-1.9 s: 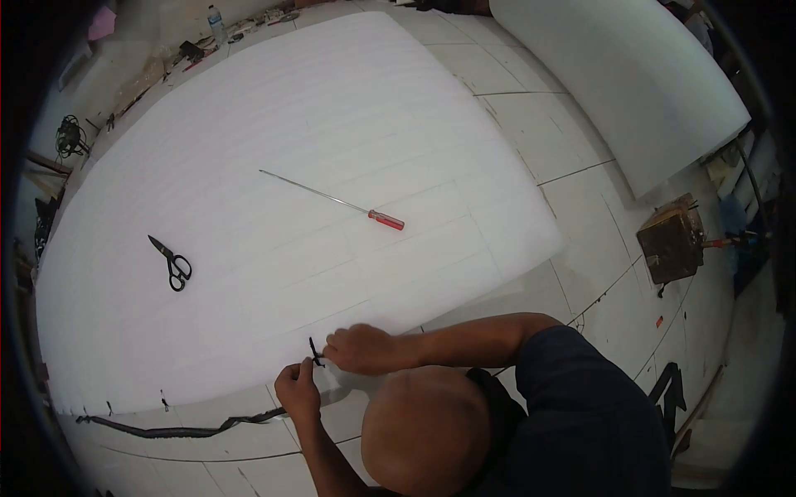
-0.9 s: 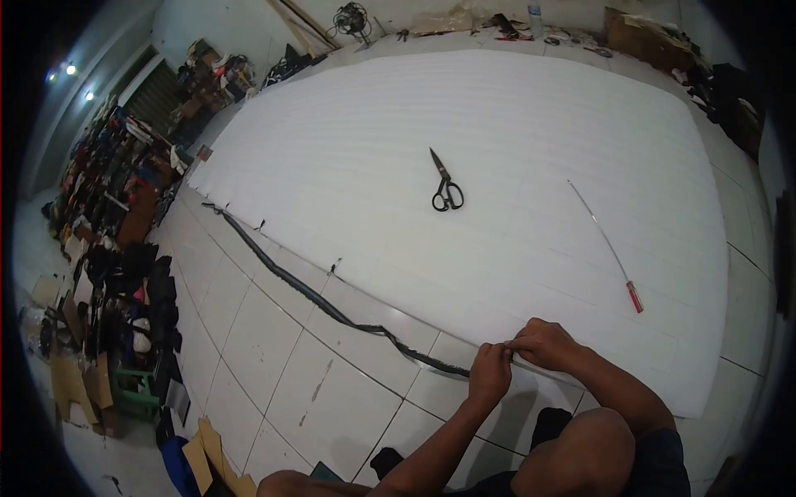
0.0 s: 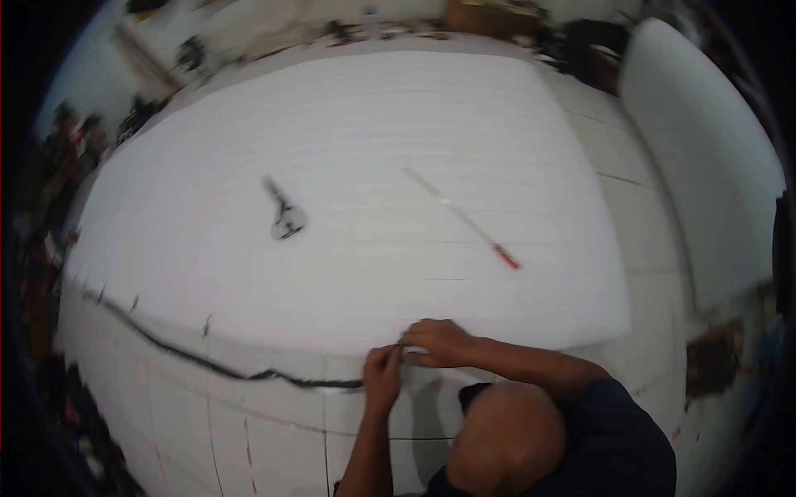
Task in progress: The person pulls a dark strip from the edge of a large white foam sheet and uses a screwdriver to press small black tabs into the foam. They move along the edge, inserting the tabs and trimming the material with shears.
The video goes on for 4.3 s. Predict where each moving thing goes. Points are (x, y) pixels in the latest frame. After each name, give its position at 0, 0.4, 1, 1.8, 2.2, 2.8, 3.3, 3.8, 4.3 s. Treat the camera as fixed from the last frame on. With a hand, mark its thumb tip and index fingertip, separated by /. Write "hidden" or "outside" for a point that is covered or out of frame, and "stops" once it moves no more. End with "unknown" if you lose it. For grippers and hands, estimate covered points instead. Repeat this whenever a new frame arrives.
black shears: (284, 211) (284, 211) (280, 202) (462, 376) (462, 368) (574, 248) (599, 294) (638, 291) (630, 283)
long dark fabric strip: (224, 370) (228, 366) (223, 363) (254, 396) (256, 395) (362, 388) (353, 387) (366, 384) (374, 382)
large flat white foam sheet: (361, 199) (361, 199) (361, 199) (361, 199) (361, 199) (361, 199) (361, 199) (424, 228) (432, 220)
left hand: (398, 350)/(398, 349) (392, 353)/(387, 356) (403, 378)/(404, 380) (377, 373)/(380, 378) (354, 385)/(359, 384) (529, 343)/(534, 346) (520, 335)/(479, 356) (523, 329)/(487, 360) (524, 327)/(490, 351)
right hand: (414, 353)/(406, 345) (410, 341)/(410, 329) (277, 228)/(291, 220) (491, 386)/(497, 389) (484, 398)/(494, 391) (579, 292)/(592, 282) (598, 326)/(613, 306) (621, 301)/(631, 310) (619, 301)/(632, 307)

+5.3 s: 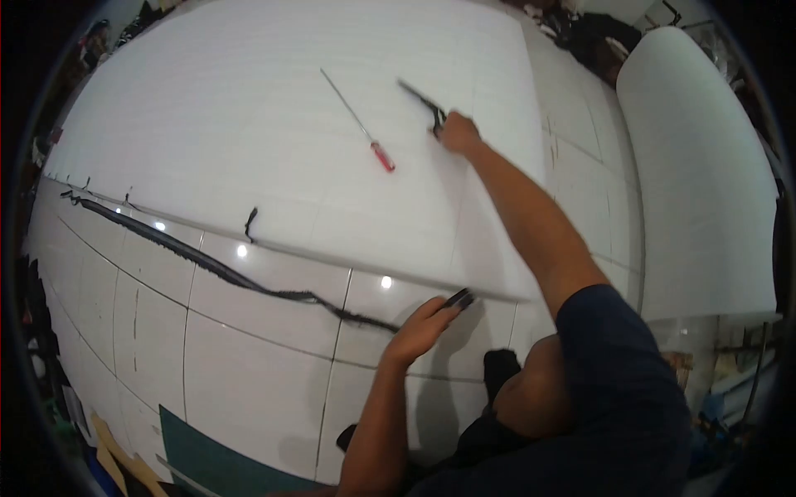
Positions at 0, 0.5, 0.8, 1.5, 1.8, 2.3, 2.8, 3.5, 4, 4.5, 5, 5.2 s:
long red-handled screwdriver: (359, 123) (359, 123) (359, 123) (359, 123) (359, 123) (359, 123) (359, 123) (360, 125) (509, 239) (508, 250) (499, 235) (487, 221)
long dark fabric strip: (249, 285) (252, 259) (268, 243) (321, 266) (305, 273) (297, 275) (277, 265) (263, 267) (253, 276) stops
left hand: (453, 307)/(454, 315) (401, 309)/(406, 317) (394, 295)/(402, 301) (454, 260)/(457, 277) (470, 271)/(473, 280) (474, 279)/(466, 291) (412, 254)/(403, 272) (405, 249)/(371, 274) stops
right hand: (431, 130)/(448, 128) (389, 152)/(388, 138) (401, 298)/(377, 284) (462, 263)/(442, 260) (479, 260)/(472, 255) (480, 264)/(480, 258) (429, 233)/(427, 227) (374, 157)/(386, 147) (582, 247)/(567, 234) (577, 260)/(563, 248) (566, 244)/(552, 233) (550, 216)/(534, 210)

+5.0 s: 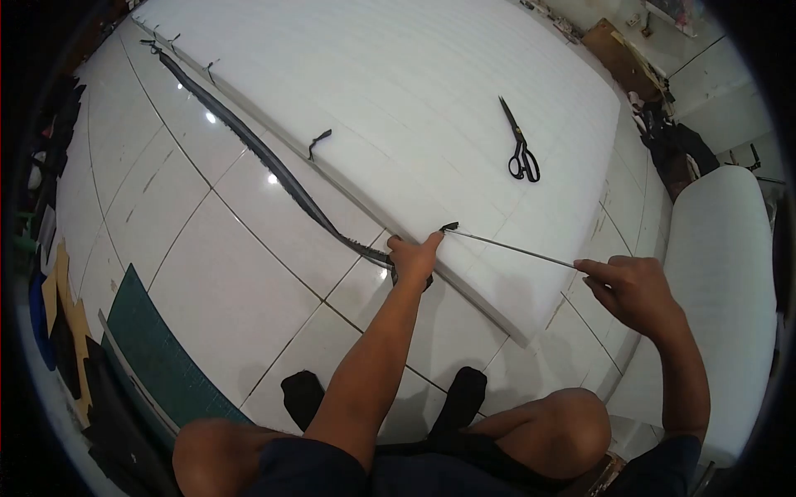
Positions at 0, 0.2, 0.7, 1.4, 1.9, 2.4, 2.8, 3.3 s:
long red-handled screwdriver: (537, 255) (533, 237) (495, 209) (543, 179) (501, 169) stops
long dark fabric strip: (292, 186) (293, 185) (292, 177) (268, 179) (275, 174) (291, 165) (306, 172) (296, 166)
large flat white foam sheet: (404, 99) (404, 99) (404, 99) (411, 87) (437, 90) (542, 100) stops
left hand: (441, 234)/(397, 242) (442, 233)/(400, 244) (432, 217)/(425, 230) (432, 217)/(419, 207) (428, 239)/(419, 230) (421, 261)/(411, 262) (441, 255)/(433, 252) (436, 251)/(431, 245)
right hand: (593, 282)/(585, 268) (591, 251)/(581, 241) (528, 199)/(525, 198) (608, 174)/(605, 165) (521, 229)/(539, 203) (426, 255)/(413, 258) (430, 293)/(431, 297) (448, 249)/(447, 244)

